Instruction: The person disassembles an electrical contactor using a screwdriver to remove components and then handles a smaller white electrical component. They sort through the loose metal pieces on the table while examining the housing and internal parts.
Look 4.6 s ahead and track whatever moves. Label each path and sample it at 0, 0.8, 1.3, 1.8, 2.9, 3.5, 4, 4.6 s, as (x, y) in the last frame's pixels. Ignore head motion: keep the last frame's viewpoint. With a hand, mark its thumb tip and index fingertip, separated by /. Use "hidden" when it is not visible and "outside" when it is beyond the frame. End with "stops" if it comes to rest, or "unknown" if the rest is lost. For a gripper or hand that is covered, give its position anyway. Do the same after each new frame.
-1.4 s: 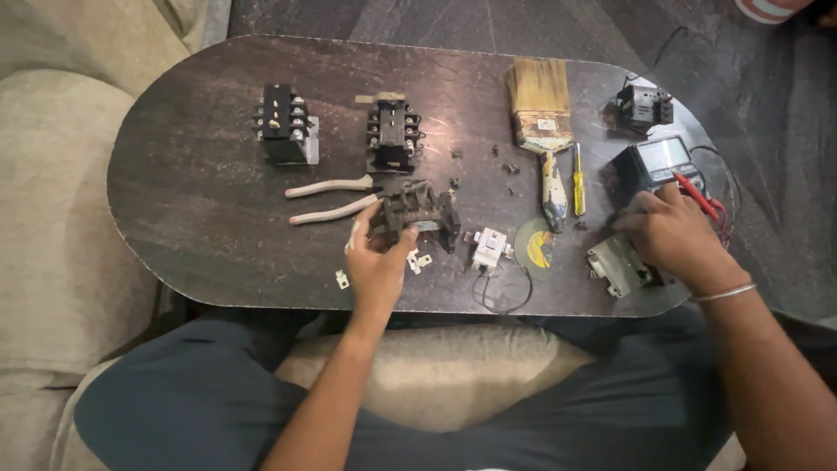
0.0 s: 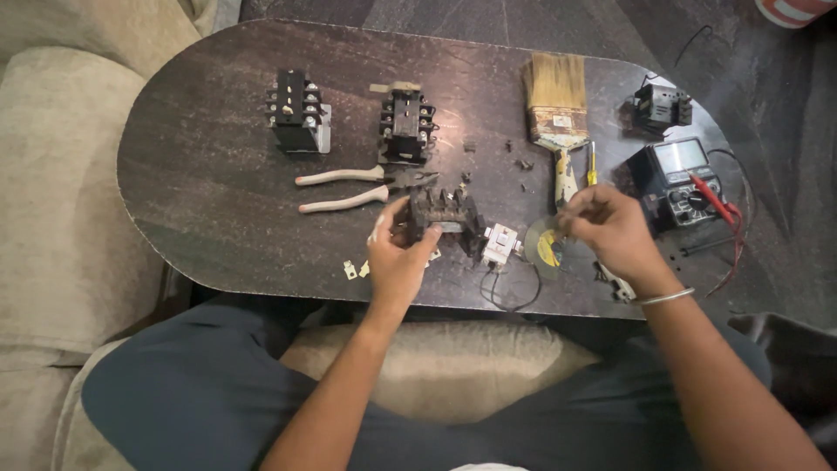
right hand: (567, 222)/(568, 212) (533, 227)/(537, 216) (543, 217)/(543, 206) (538, 233)/(542, 225) (540, 228)/(549, 213) (528, 245)/(511, 209) (539, 222)/(544, 202) (522, 255)/(515, 245)

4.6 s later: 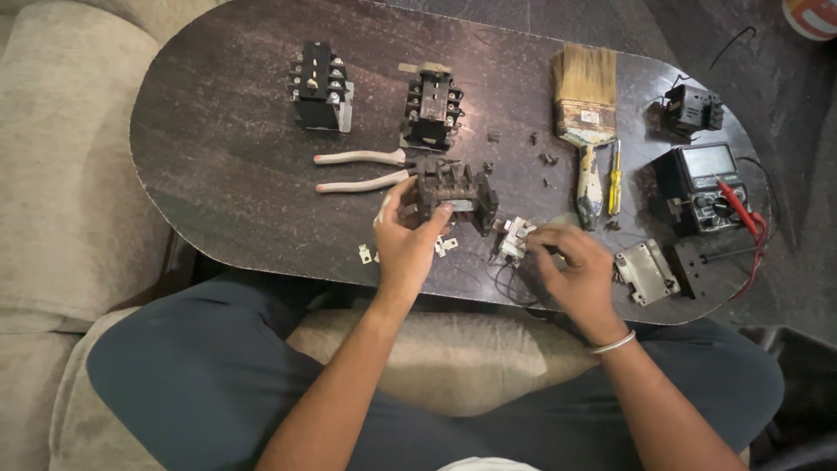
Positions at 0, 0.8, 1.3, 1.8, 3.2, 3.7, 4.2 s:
small white coil component with black wires: (517, 239) (516, 238) (518, 237) (520, 240) (506, 256) (505, 244) (498, 235)
left hand: (446, 208)/(425, 177) (449, 207)/(429, 178) (447, 206)/(427, 177) (451, 206)/(426, 183) (478, 225)/(451, 190) (468, 199)/(444, 176) (469, 198)/(439, 181)
right hand: (540, 248)/(534, 238) (536, 251)/(538, 237) (529, 257)/(558, 227) (534, 250)/(564, 241) (528, 264)/(568, 261) (521, 251)/(558, 254) (527, 254)/(543, 244)

